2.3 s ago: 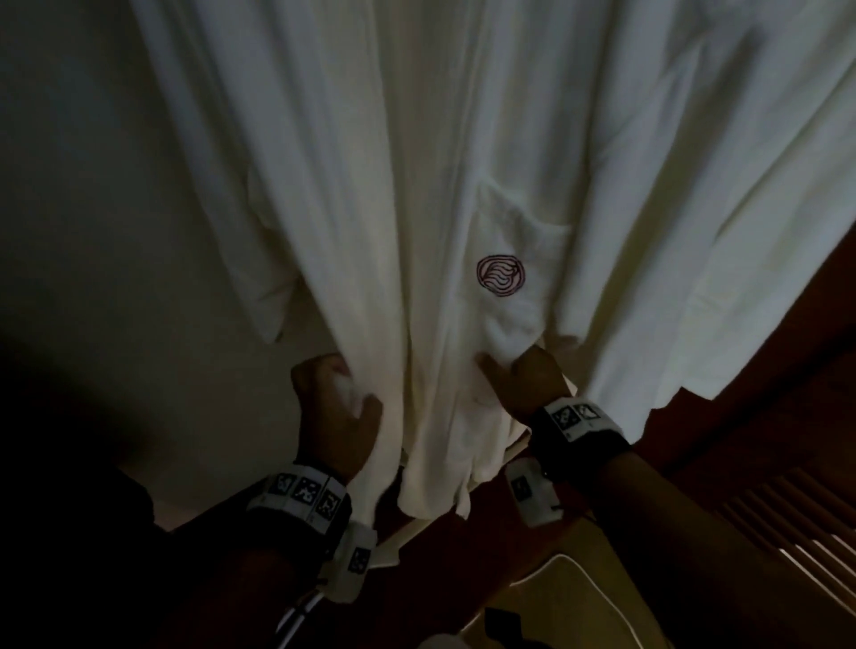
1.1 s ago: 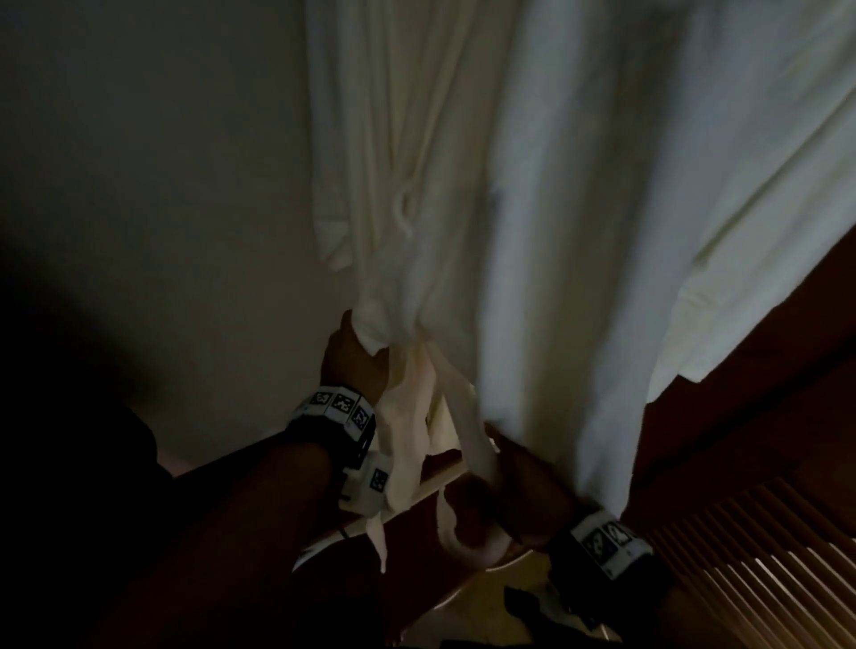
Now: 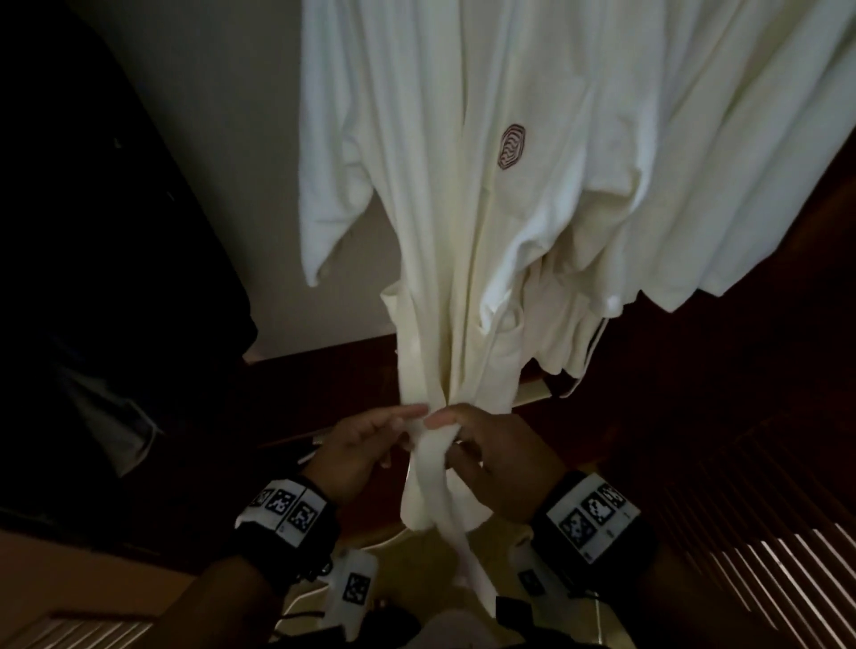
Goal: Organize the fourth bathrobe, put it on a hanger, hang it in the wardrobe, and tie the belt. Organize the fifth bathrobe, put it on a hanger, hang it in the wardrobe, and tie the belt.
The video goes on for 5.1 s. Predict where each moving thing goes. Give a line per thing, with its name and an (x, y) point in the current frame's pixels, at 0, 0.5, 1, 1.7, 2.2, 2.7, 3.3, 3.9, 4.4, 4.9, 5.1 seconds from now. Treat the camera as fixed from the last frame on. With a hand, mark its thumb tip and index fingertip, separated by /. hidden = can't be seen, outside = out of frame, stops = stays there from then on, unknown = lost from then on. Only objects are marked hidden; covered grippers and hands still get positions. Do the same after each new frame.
white bathrobe: (461, 214) (425, 180) (384, 178) (394, 178) (396, 183) (373, 188) (372, 183) (430, 123) (467, 131) (482, 177) (482, 177)
left hand: (406, 416)/(423, 408) (392, 384)/(390, 397) (372, 363)/(361, 363) (377, 332)/(389, 345) (355, 379)/(351, 387) (310, 344)/(301, 363) (319, 309)/(319, 342) (358, 220)/(354, 217) (387, 262)/(380, 262) (529, 355)/(524, 363) (649, 476)/(637, 485)
right hand: (442, 440)/(427, 417) (414, 382)/(440, 359) (366, 382)/(378, 394) (368, 409)/(362, 382) (512, 375)/(515, 376) (386, 364)/(396, 385) (351, 351)/(355, 333) (467, 210)/(474, 221) (504, 287)/(513, 294) (588, 397)/(584, 395) (734, 638)/(722, 619)

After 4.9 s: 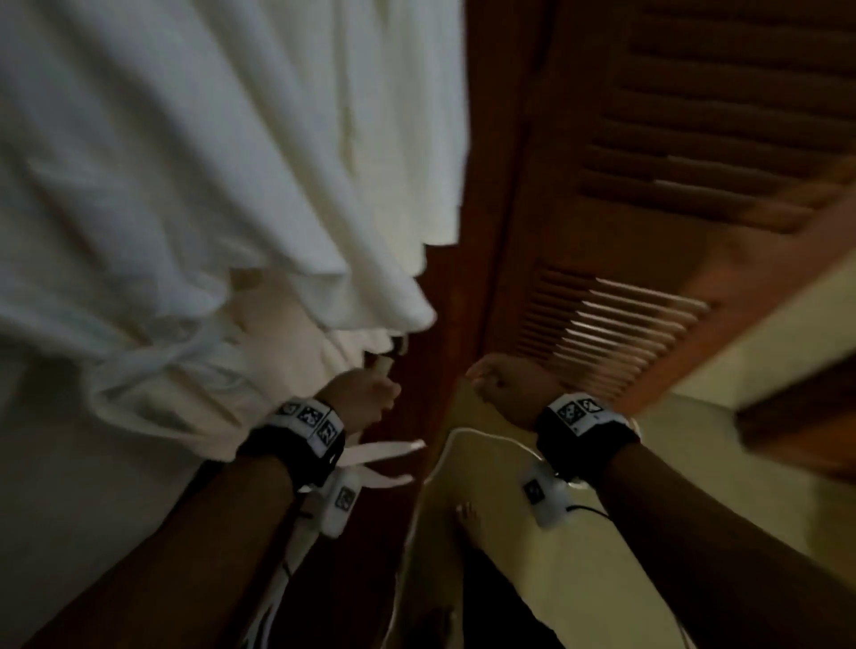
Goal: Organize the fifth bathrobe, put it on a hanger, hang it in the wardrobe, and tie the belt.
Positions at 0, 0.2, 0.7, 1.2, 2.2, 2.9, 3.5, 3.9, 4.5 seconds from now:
left hand: (392, 390)/(393, 399) (574, 405)/(572, 418) unknown
right hand: (476, 382)/(467, 381) (709, 462)/(690, 454) unknown

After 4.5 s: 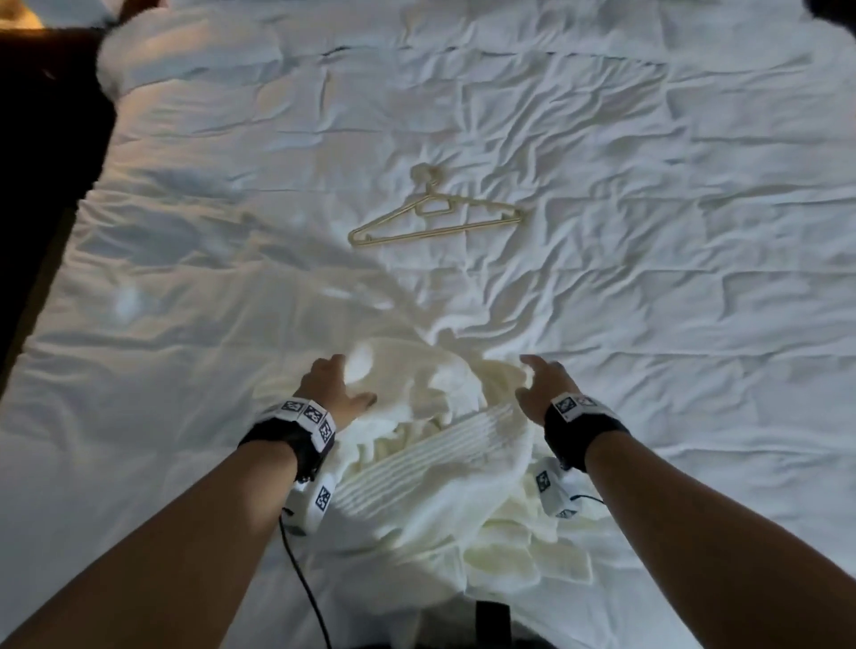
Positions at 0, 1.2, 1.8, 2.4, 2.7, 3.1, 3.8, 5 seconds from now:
white bathrobe: (435, 462) (432, 489) (428, 502) (451, 586) outside outside outside (528, 639)
beige plastic hanger: (435, 214) (444, 285) (457, 327) (390, 256) hidden hidden outside (622, 185)
left hand: (377, 395)/(346, 362) (367, 382)/(364, 366) (386, 428)/(375, 415) (392, 574)/(381, 501) outside unknown
right hand: (521, 388)/(523, 358) (457, 316)/(463, 273) (500, 411)/(517, 411) (551, 583)/(568, 593) unknown

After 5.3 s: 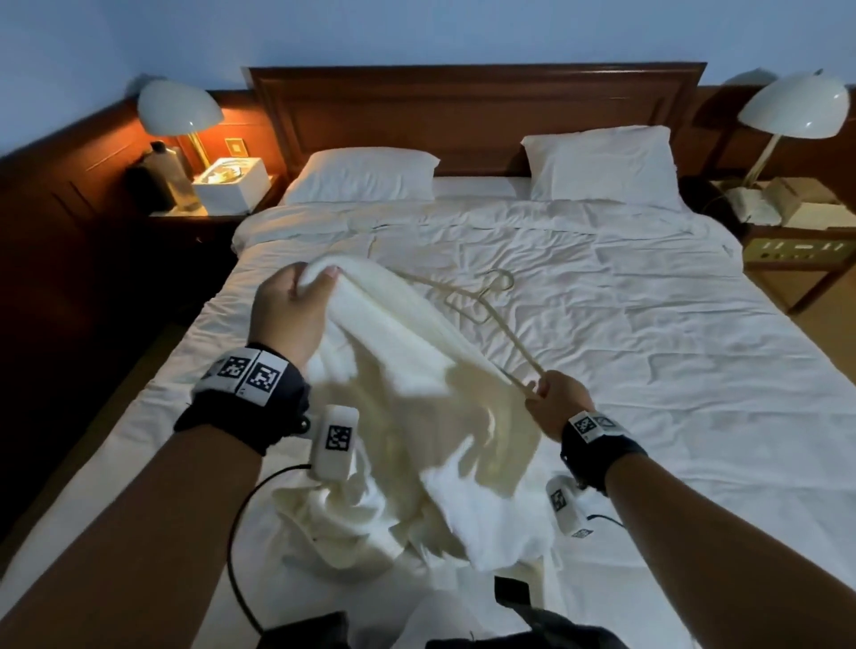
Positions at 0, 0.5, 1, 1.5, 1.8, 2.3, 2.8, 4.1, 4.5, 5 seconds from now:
white bathrobe: (415, 422) (365, 429) (382, 468) (358, 499) (389, 487) (493, 481) (584, 527) (581, 519) (563, 511) (550, 521)
beige plastic hanger: (468, 310) (381, 227) (458, 172) (395, 301) (389, 213) (568, 269) (576, 252) (668, 372) (646, 431) (688, 455)
left hand: (334, 264)/(334, 277) (287, 312)/(282, 314) (344, 455)/(334, 438) (335, 420)/(329, 419) (399, 442)/(384, 431) (411, 434)/(409, 445) (539, 466)/(534, 463) (529, 474)/(529, 452) (490, 447)/(470, 445) (453, 434)/(457, 458)
right hand: (528, 400)/(539, 399) (428, 344)/(453, 338) (456, 345)/(473, 351) (435, 444)/(451, 422) (411, 391)/(449, 391) (596, 415)/(633, 419) (615, 451)/(650, 454) (690, 420)/(669, 424) (718, 440)/(689, 447) (748, 421)/(760, 470)

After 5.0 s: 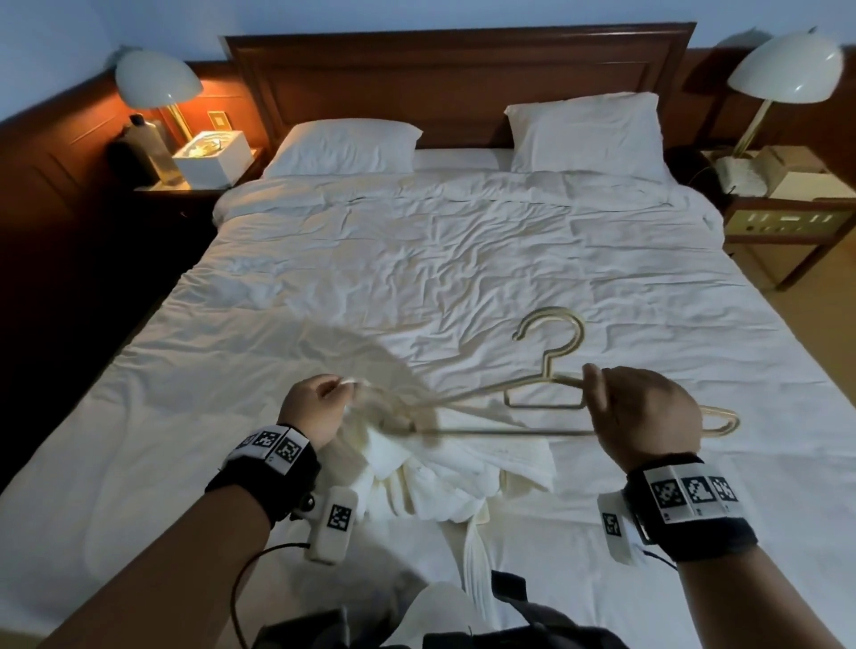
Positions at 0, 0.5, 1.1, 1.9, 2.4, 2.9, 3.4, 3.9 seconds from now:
white bathrobe: (435, 462) (442, 462) (467, 448) (434, 454) (425, 451) (293, 480) outside hidden
beige plastic hanger: (546, 397) (446, 442) (432, 473) (443, 500) (371, 424) (210, 435) outside hidden
left hand: (351, 383)/(350, 404) (412, 376)/(412, 389) (433, 400)/(408, 391) (424, 496)/(448, 475) (364, 413)/(361, 398) (183, 438)/(189, 418) outside unknown
right hand: (593, 364)/(609, 411) (474, 407)/(492, 447) (454, 437)/(476, 476) (448, 488)/(439, 454) (442, 497)/(439, 486) (224, 417)/(270, 370) outside unknown

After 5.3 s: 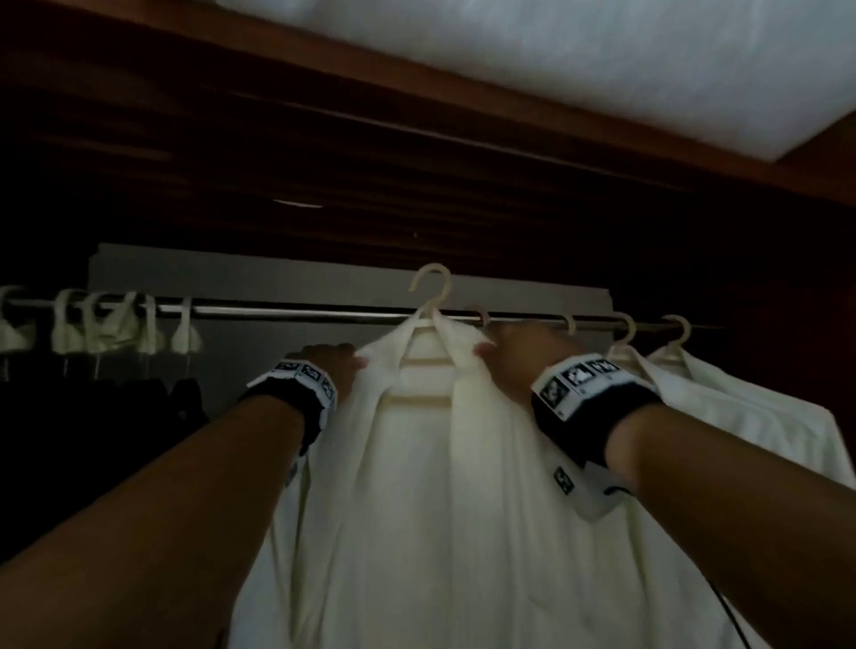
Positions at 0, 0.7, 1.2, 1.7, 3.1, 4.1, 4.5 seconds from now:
white bathrobe: (428, 508) (364, 538) (373, 532) (374, 536) (387, 634) outside outside
beige plastic hanger: (428, 351) (372, 387) (379, 387) (380, 380) hidden hidden hidden
left hand: (361, 361)/(351, 358) (346, 388)/(310, 378) (349, 392)/(326, 386) (298, 353)/(295, 366) outside outside outside
right hand: (479, 339)/(485, 339) (404, 405)/(430, 395) (415, 403)/(434, 392) (443, 392)/(451, 394) outside outside outside

